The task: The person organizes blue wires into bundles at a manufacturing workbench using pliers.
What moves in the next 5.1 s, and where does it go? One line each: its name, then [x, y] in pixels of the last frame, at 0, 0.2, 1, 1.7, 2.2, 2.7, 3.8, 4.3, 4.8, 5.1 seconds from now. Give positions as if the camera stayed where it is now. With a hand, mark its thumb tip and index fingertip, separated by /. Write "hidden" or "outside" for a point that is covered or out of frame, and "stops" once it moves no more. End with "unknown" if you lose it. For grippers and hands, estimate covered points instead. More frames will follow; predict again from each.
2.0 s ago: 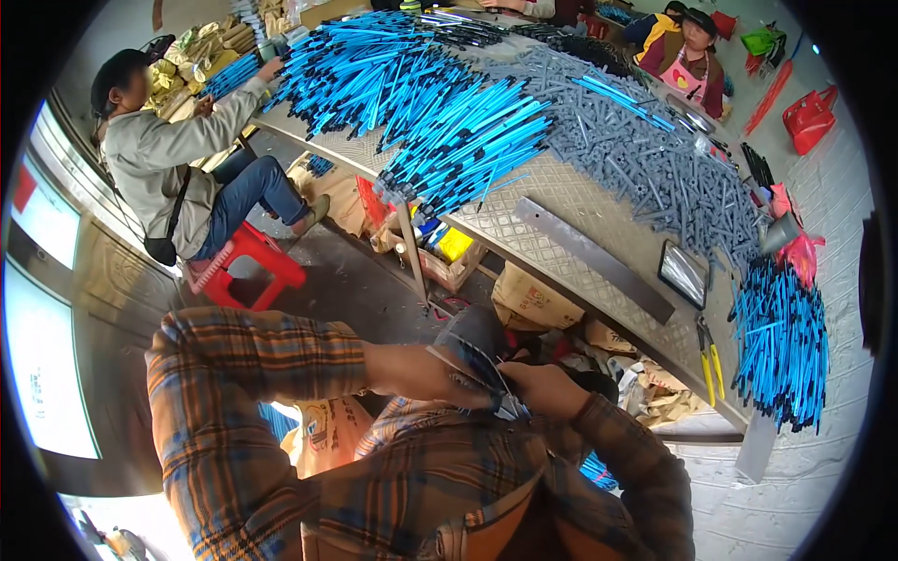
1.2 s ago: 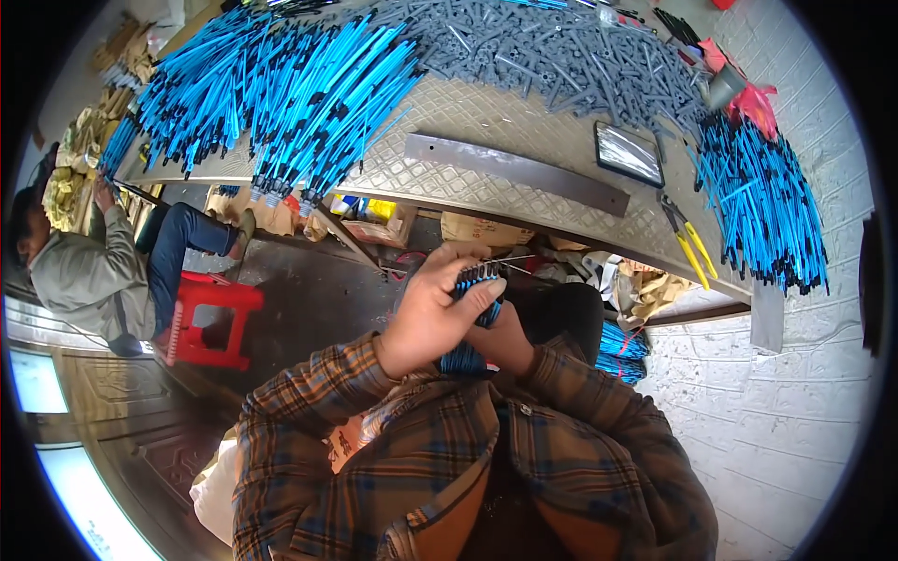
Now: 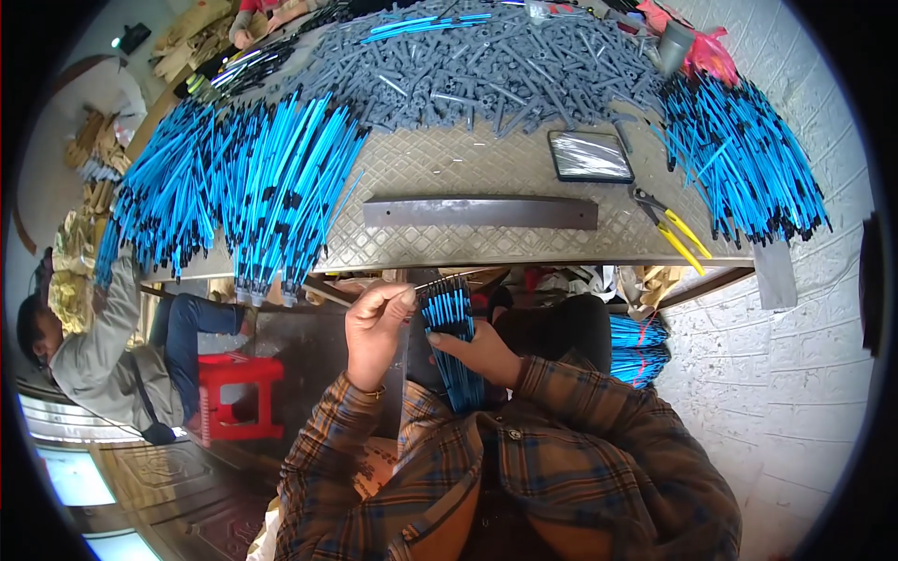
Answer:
bundle of blue wire ribs with black tips: [452, 337] [457, 339] [476, 339] [473, 343] [463, 352] [451, 353] [438, 353] stops
grey plastic tube hub: hidden hidden hidden hidden [428, 199] [396, 303] [387, 301] [392, 306] [397, 304] [401, 303]
left hand: [411, 298]/[412, 290] [416, 290]/[419, 277] [431, 84]/[428, 76] [435, 87]/[436, 75] [411, 186]/[422, 172] [377, 290]/[393, 277] [396, 327]/[401, 292] [398, 327]/[398, 297] [405, 329]/[400, 293] [409, 326]/[405, 288]
right hand: [434, 341]/[433, 337] [439, 340]/[439, 336] [464, 340]/[454, 343] [457, 347]/[449, 342] [445, 357]/[438, 352] [433, 357]/[428, 348] [421, 353]/[424, 359] [425, 348]/[422, 359] [425, 349]/[419, 353] [431, 344]/[422, 358]

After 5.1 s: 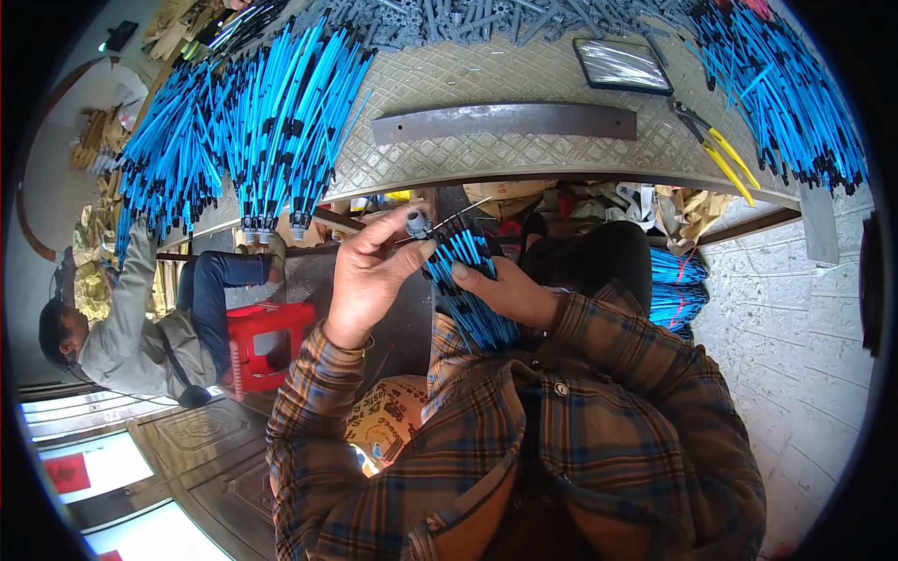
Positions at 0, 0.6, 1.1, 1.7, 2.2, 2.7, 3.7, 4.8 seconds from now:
grey plastic tube hub: [418, 223] [418, 239] [418, 251] [415, 226] [420, 217] [418, 236] [428, 223] [420, 230]
left hand: [428, 248]/[421, 206] [427, 265]/[427, 218] [433, 282]/[429, 234] [421, 262]/[417, 228] [441, 243]/[433, 215] [425, 262]/[431, 224] [438, 254]/[453, 219] [443, 255]/[457, 206]
right hand: [455, 269]/[447, 286] [455, 276]/[448, 295] [452, 286]/[446, 303] [448, 273]/[446, 291] [466, 280]/[469, 263] [468, 275]/[450, 277] [474, 275]/[460, 286] [469, 272]/[470, 272]

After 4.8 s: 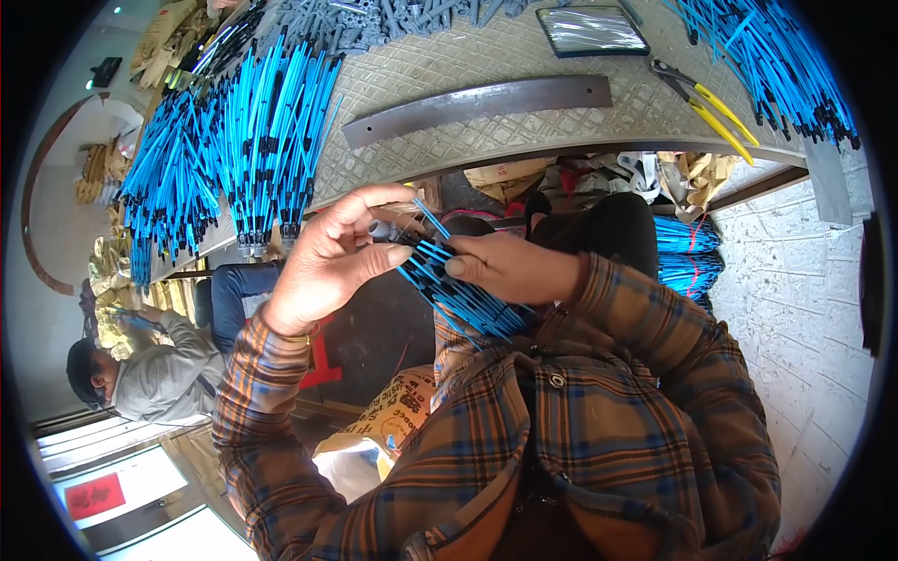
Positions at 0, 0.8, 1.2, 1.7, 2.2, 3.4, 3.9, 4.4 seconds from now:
grey plastic tube hub: [384, 231] [383, 221] [377, 225] [385, 241] [380, 261] [416, 241] [426, 232] [417, 237]
left hand: [409, 254]/[418, 204] [407, 222]/[411, 215] [393, 228]/[407, 213] [415, 236]/[408, 231] [420, 246]/[408, 251] [464, 247]/[445, 221] [472, 253]/[455, 228] [470, 261]/[445, 230]
right hand: [446, 265]/[455, 263] [441, 267]/[445, 254] [440, 263]/[443, 248] [456, 278]/[450, 262] [479, 251]/[463, 227] [438, 239]/[444, 225] [514, 164]/[516, 149] [699, 111]/[706, 101]

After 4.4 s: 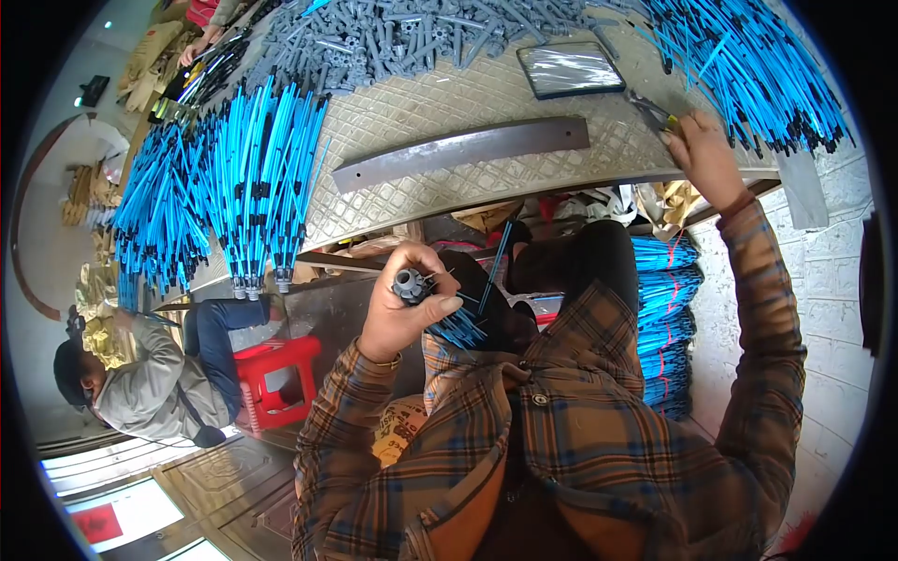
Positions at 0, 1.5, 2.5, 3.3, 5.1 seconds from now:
bundle of blue wire ribs with black tips: [449, 321] [454, 339] [451, 316] [444, 318] [455, 327]
grey plastic tube hub: [408, 283] [442, 325] [428, 290] [415, 278] [433, 297]
yellow-handled pliers: [665, 123] [528, 352] [518, 336] [502, 304] [530, 311]
left hand: [459, 303]/[434, 275] [477, 365]/[461, 311] [466, 316]/[464, 270] [455, 312]/[450, 270] [474, 330]/[472, 297]
right hand: [671, 140]/[679, 129] [551, 340]/[538, 355] [543, 360]/[516, 363] [538, 334]/[514, 280] [560, 321]/[561, 334]

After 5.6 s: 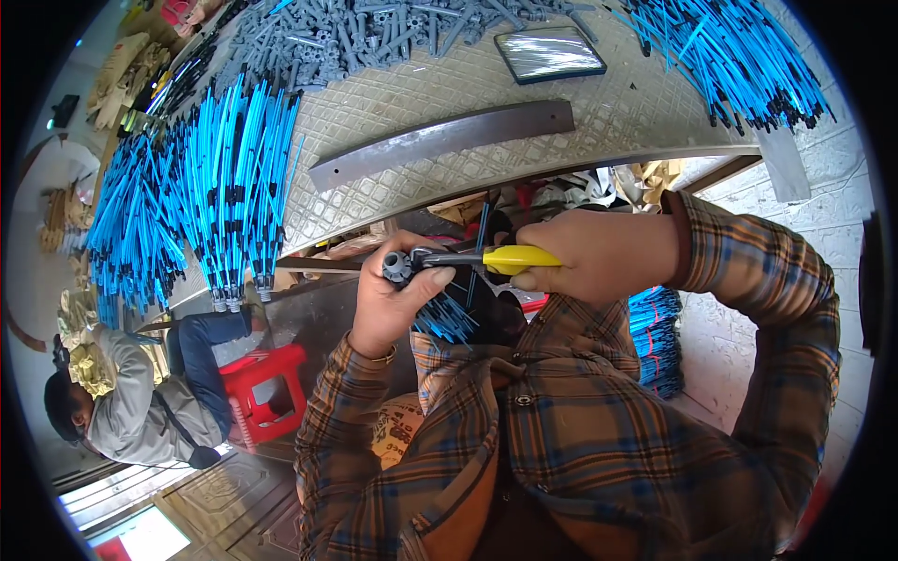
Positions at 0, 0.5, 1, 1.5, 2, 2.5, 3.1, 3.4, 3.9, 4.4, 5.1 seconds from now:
bundle of blue wire ribs with black tips: [441, 309] [434, 316] [437, 320] [438, 324] [442, 325] [432, 325] [434, 327] [436, 326] [428, 326] [440, 322] [444, 329]
grey plastic tube hub: [397, 265] [375, 293] [373, 305] [380, 308] [390, 304] [382, 298] [385, 292] [394, 293] [397, 284] [408, 269] [435, 277]
yellow-handled pliers: [491, 259] [493, 279] [482, 289] [486, 305] [488, 299] [469, 308] [484, 270] [494, 276] [484, 298] [501, 267] [539, 309]
left hand: [452, 280]/[439, 253] [433, 316]/[420, 244] [433, 327]/[416, 238] [439, 334]/[428, 250] [446, 324]/[433, 250] [435, 318]/[424, 262] [436, 313]/[434, 272] [445, 314]/[442, 278] [443, 304]/[434, 281] [456, 295]/[448, 263] [473, 312]/[468, 279]
right hand: [525, 288]/[532, 270] [531, 303]/[528, 302] [514, 310]/[514, 312] [524, 327]/[528, 326] [529, 334]/[528, 313] [466, 328]/[475, 337] [514, 296]/[518, 271] [531, 299]/[536, 273] [491, 319]/[495, 325] [536, 313]/[508, 269] [549, 345]/[524, 326]

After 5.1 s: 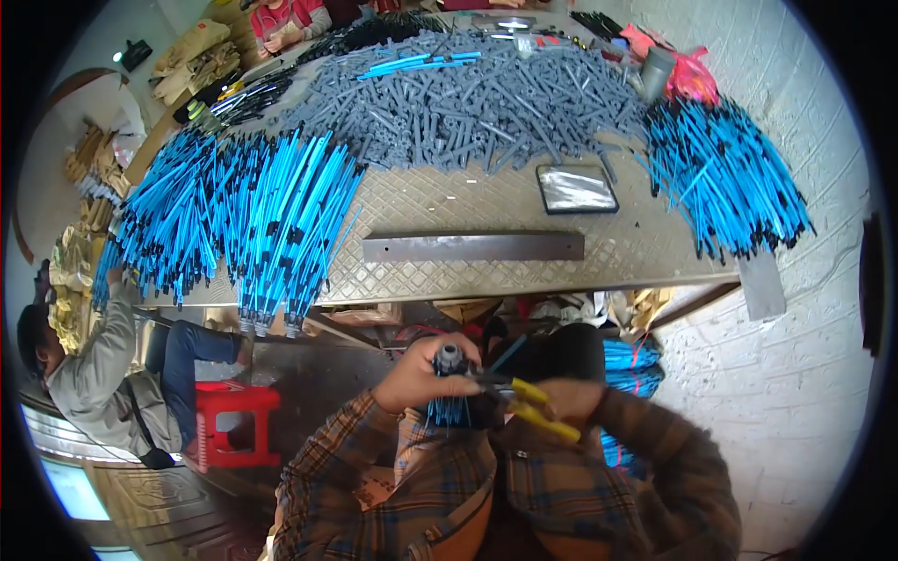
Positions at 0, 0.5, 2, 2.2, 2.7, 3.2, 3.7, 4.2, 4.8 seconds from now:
grey plastic tube hub: [449, 358] [426, 352] [427, 348] [433, 355] [437, 361] [436, 363] [424, 355] [419, 350] [390, 350]
yellow-handled pliers: [525, 401] [503, 386] [504, 373] [508, 395] [515, 390] [520, 381] [499, 387] [500, 375] [475, 364]
left hand: [474, 391]/[474, 364] [458, 386]/[458, 357] [454, 383]/[459, 351] [458, 397]/[465, 353] [470, 403]/[480, 364] [472, 400]/[478, 364] [457, 383]/[461, 362] [458, 377]/[452, 364] [407, 387]/[441, 348]
right hand: [530, 431]/[509, 415] [527, 419]/[505, 380] [531, 396]/[518, 373] [530, 412]/[529, 413] [537, 389]/[537, 409] [541, 391]/[541, 408] [509, 401]/[513, 414] [512, 395]/[516, 396] [494, 394]/[513, 379]

